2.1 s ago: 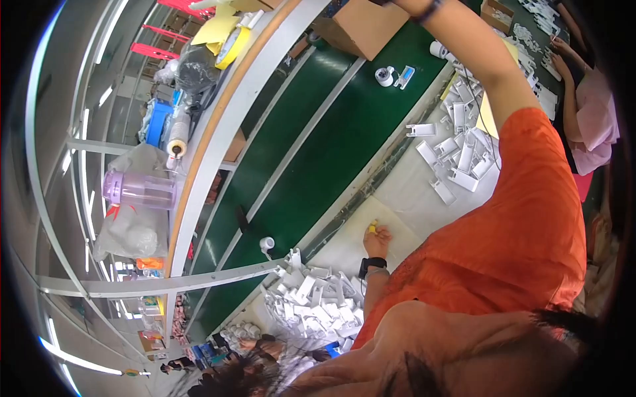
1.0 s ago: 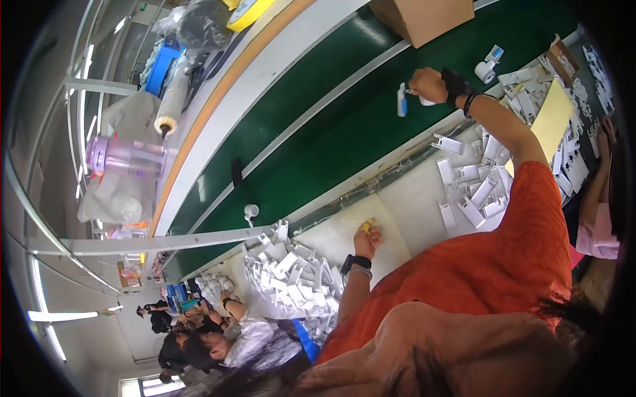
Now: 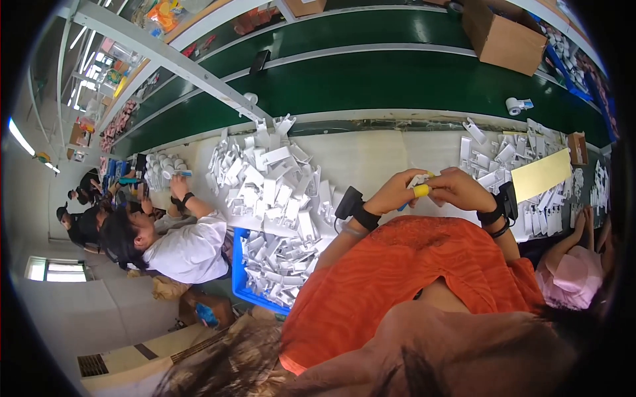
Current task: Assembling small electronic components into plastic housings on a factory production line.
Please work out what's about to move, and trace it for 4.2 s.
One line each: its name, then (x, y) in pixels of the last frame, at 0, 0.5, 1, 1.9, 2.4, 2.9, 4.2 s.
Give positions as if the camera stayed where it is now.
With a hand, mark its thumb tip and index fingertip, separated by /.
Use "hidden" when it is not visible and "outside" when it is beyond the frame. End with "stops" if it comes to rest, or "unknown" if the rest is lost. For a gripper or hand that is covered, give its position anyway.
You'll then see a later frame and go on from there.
white mini fan with open handle and blue battery: (418, 186) (428, 176) (427, 168) (433, 169) (432, 167) (434, 164) (353, 96)
white mini fan with open handle and blue battery: (518, 105) (518, 105) (518, 105) (518, 105) (518, 105) (518, 105) (470, 99)
left hand: (425, 190)/(430, 175) (419, 159)/(431, 163) (423, 175)/(430, 159) (430, 184)/(436, 163) (428, 184)/(435, 168) (431, 179)/(433, 162) (357, 100)/(354, 94)
right hand: (433, 197)/(429, 194) (447, 171)/(451, 161) (443, 178)/(442, 169) (444, 181)/(444, 175) (442, 180)/(442, 174) (440, 179)/(441, 173) (468, 103)/(474, 101)

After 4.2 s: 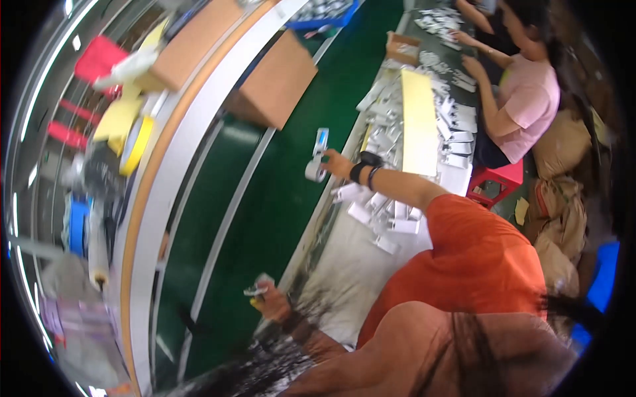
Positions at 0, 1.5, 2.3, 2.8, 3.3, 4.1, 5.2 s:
white mini fan with open handle and blue battery: (259, 287) (231, 299) stops
white mini fan with open handle and blue battery: (318, 159) (382, 300) (341, 287) (321, 273) (324, 275) (356, 317) (363, 334)
left hand: (264, 282)/(258, 279) (358, 296)/(336, 277) (328, 275)/(332, 267) (319, 279)/(327, 271) (322, 270)/(327, 264) (337, 292)/(340, 280) (368, 312)/(359, 296)
right hand: (322, 166)/(322, 154) (366, 284)/(352, 286) (341, 269)/(342, 262) (331, 265)/(330, 265) (330, 265)/(324, 265) (353, 287)/(350, 286) (377, 302)/(373, 305)

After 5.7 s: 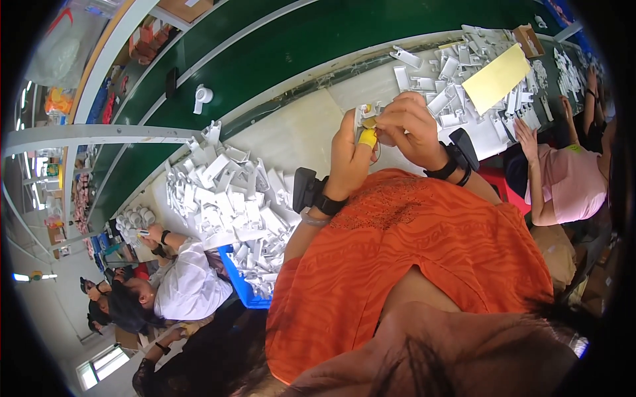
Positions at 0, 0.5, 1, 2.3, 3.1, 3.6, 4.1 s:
white mini fan with open handle and blue battery: (368, 119) (365, 117) (367, 116) (369, 123) (366, 130) stops
left hand: (367, 133)/(371, 114) (370, 127)/(370, 108) (367, 124)/(373, 114) (374, 132)/(378, 120) (364, 133)/(374, 128) stops
right hand: (383, 126)/(382, 120) (380, 123)/(378, 117) (381, 124)/(378, 119) (378, 135)/(379, 127) (373, 142)/(371, 133) (375, 145)/(375, 137) (371, 147)/(374, 138)

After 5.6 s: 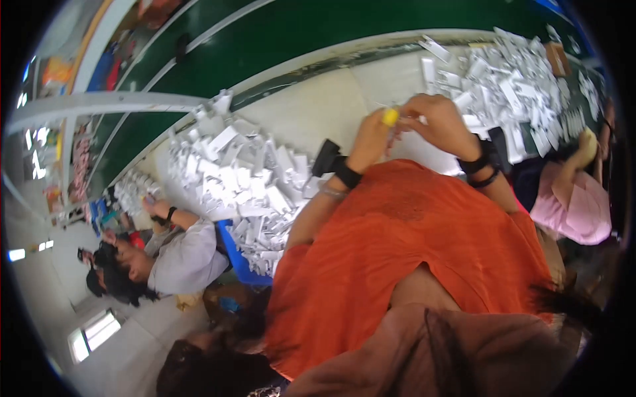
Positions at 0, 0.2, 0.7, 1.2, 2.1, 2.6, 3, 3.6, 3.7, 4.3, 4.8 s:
white mini fan with open handle and blue battery: (395, 127) (402, 124) (423, 116) hidden hidden (393, 118) (394, 120) (387, 108) (386, 107) (385, 100) (349, 110)
left hand: (394, 121)/(401, 123) (392, 123)/(399, 113) (359, 103)/(365, 90) (299, 98)/(308, 85) (387, 128)/(398, 111) (398, 106)/(404, 120) (396, 101)/(405, 120) (387, 108)/(391, 127) (386, 108)/(390, 126) (382, 111)/(389, 114) (339, 92)/(361, 110)
right hand: (405, 120)/(403, 112) (353, 163)/(335, 150) (268, 276)/(273, 264) (262, 265)/(273, 242) (245, 146)/(280, 166) (375, 169)/(375, 164) (377, 187)/(362, 179) (378, 185)/(362, 184) (378, 185)/(362, 184) (366, 192)/(362, 197) (383, 154)/(379, 160)

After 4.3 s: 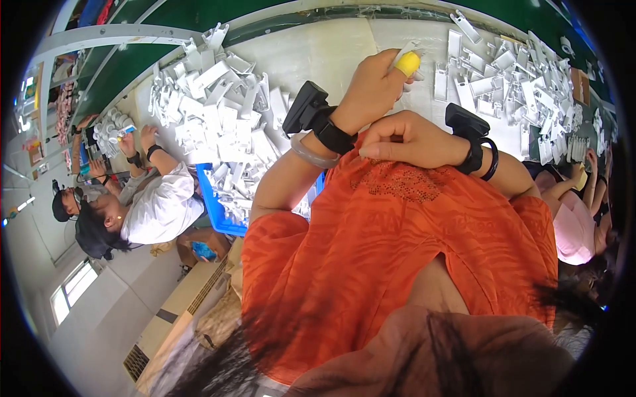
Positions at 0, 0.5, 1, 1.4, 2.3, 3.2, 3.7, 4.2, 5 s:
white mini fan with open handle and blue battery: (409, 58) (365, 58) (398, 70) (400, 71) (420, 68) (408, 64) (407, 68) (405, 71) (393, 71)
left hand: (404, 68)/(410, 73) (359, 36)/(379, 62) (383, 35)/(416, 51) (378, 33)/(417, 44) (398, 68)/(406, 62) (395, 79)/(395, 74) (398, 83)/(400, 68) (394, 86)/(398, 67) (377, 78)/(385, 71)
right hand: (373, 156)/(366, 160) (401, 116)/(393, 122) (430, 71)/(420, 52) (419, 99)/(406, 62) (460, 77)/(456, 43) (438, 80)/(441, 36) (430, 87)/(433, 39) (431, 93)/(432, 46) (423, 94)/(424, 44)

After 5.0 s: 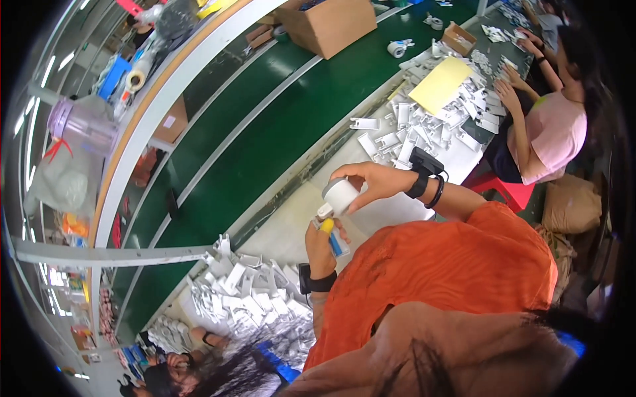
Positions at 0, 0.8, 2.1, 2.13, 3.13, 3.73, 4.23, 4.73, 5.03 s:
white mini fan with open handle and blue battery: (331, 211) (335, 218) (333, 207) (332, 207) (335, 207) (341, 213) (343, 215) (346, 217) (340, 218)
left hand: (329, 222)/(331, 213) (339, 224)/(324, 214) (336, 218)/(335, 214) (336, 218)/(335, 214) (351, 225)/(345, 221) (344, 223)/(346, 223) (351, 228)/(355, 220) (335, 218)/(356, 219) (323, 215)/(344, 213)
right hand: (352, 211)/(331, 182) (363, 191)/(345, 204) (358, 182)/(322, 190) (358, 182)/(322, 190) (340, 195)/(308, 177) (352, 191)/(327, 191) (345, 209)/(322, 192) (346, 212)/(332, 197) (329, 210)/(327, 199)

